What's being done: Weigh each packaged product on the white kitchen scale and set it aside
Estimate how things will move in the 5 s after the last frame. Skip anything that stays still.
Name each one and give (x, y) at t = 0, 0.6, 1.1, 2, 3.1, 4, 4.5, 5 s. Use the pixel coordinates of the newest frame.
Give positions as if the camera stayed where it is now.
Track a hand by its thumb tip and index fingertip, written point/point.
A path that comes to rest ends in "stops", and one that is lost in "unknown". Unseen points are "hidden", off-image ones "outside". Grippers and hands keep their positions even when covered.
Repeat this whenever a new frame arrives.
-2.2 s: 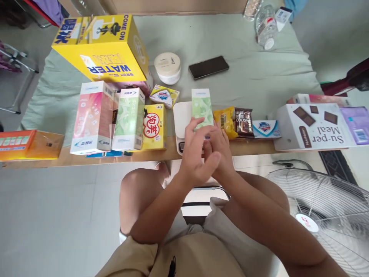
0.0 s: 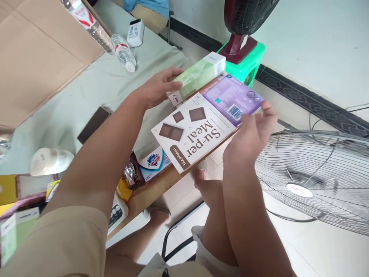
light green toothpaste box: (197, 78) (200, 81) (203, 81) (205, 83) stops
light green toothpaste box: (18, 233) (18, 233) (18, 233) (18, 233) (45, 234) (79, 206) (98, 201) (105, 193)
left hand: (181, 87)/(182, 75) (179, 95)/(193, 84) (179, 91)/(197, 92) outside outside outside outside/(40, 247) (80, 247)/(65, 231)
right hand: (241, 120)/(264, 98) (239, 119)/(268, 96) (240, 117)/(257, 96) (54, 264)/(32, 245) outside (77, 264)/(16, 275) (76, 258)/(59, 236) (117, 247)/(92, 244)

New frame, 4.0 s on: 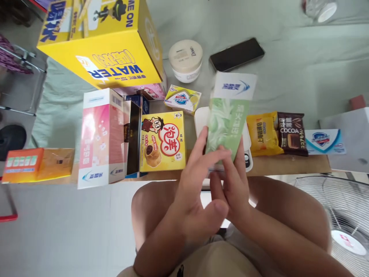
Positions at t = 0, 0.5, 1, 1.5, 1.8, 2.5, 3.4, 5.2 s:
light green toothpaste box: (229, 119) (226, 126) (223, 124) (226, 121) (275, 94) (311, 83) (329, 90) (329, 105)
pink toothpaste box: (101, 138) (101, 138) (101, 138) (101, 138) (101, 138) (101, 138) (101, 138) (49, 148)
left hand: (229, 209)/(233, 151) (229, 163)/(230, 133) (240, 160)/(228, 134) (233, 158)/(224, 131) (284, 143)/(289, 103) (297, 101)/(314, 71) (310, 100)/(316, 81) unknown
right hand: (214, 172)/(222, 144) (227, 166)/(232, 135) (260, 183)/(270, 167) (289, 192)/(305, 164) (358, 198)/outside outside outside (77, 228)/(62, 175)

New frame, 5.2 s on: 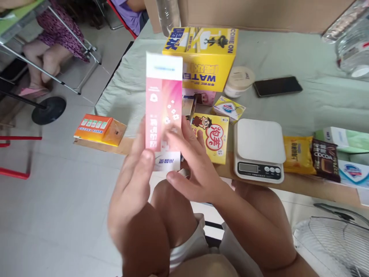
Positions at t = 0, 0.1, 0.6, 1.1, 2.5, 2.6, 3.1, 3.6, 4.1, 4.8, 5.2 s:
pink toothpaste box: (164, 112) (181, 94) (280, 127) (276, 134) outside (368, 120) (368, 126) (365, 128) (368, 132) stops
silver and black R&O toothpaste box: (181, 119) (181, 119) (181, 119) (181, 119) hidden hidden hidden hidden hidden (185, 125) (189, 121)
right hand: (164, 173)/(162, 133) (182, 182)/(180, 134) (273, 160)/(283, 131) (324, 150)/(315, 130) outside outside outside outside outside (179, 160)/(176, 132) (184, 198)/(178, 151)

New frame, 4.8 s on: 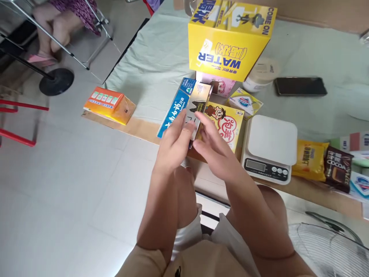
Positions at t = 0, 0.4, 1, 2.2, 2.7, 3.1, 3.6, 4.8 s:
silver and black R&O toothpaste box: (196, 112) (224, 110) (339, 149) (351, 138) outside outside outside hidden
left hand: (192, 120)/(190, 112) (196, 132)/(206, 111) (302, 150)/(283, 127) (303, 162)/(306, 130) outside outside outside (238, 121)/(233, 121)
right hand: (189, 143)/(189, 115) (193, 179)/(192, 132) (308, 172)/(300, 156) (359, 171)/(350, 154) outside outside outside (307, 156)/(299, 147)

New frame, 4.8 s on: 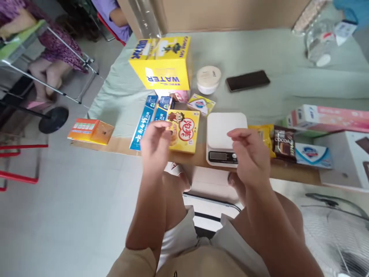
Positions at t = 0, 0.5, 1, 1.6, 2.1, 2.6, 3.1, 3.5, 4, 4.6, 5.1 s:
blue Yunnan Baiyao toothpaste box: (161, 114) (161, 114) (161, 114) (158, 123) (164, 138) (161, 148) (212, 145) (236, 125) (234, 128) (230, 128) (234, 119)
left hand: (168, 127)/(170, 127) (169, 133)/(177, 125) (162, 132)/(168, 130) (136, 135)/(141, 135) (154, 152)/(157, 143) (143, 154)/(148, 140) (187, 196)/(203, 160) (237, 164)/(241, 141) (228, 150)/(225, 130) (245, 163)/(230, 131) (245, 141)/(226, 113)

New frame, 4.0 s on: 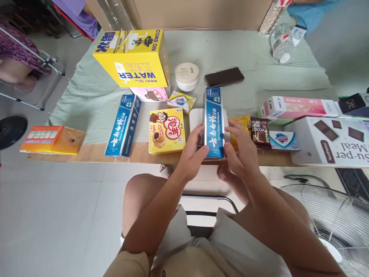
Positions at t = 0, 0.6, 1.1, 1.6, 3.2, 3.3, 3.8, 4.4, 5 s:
blue Yunnan Baiyao toothpaste box: (214, 123) (212, 123) (215, 114) (309, 62) (318, 96) stops
blue Yunnan Baiyao toothpaste box: (123, 125) (123, 125) (123, 125) (123, 125) (123, 125) (123, 125) (123, 125) (108, 128) (194, 94)
left hand: (209, 145)/(206, 126) (227, 156)/(211, 126) (225, 134)/(205, 109) (286, 77)/(299, 57) (329, 56)/(294, 75) (290, 81)/(226, 113) (109, 130)/(105, 129) (108, 147)/(104, 146) (193, 138)/(178, 115)
right hand: (224, 144)/(222, 129) (228, 152)/(220, 135) (260, 137)/(236, 126) (345, 131)/(326, 114) (327, 111)/(331, 112) (312, 108)/(311, 111) (156, 146)/(152, 151) (115, 149)/(112, 152) (194, 137)/(194, 111)

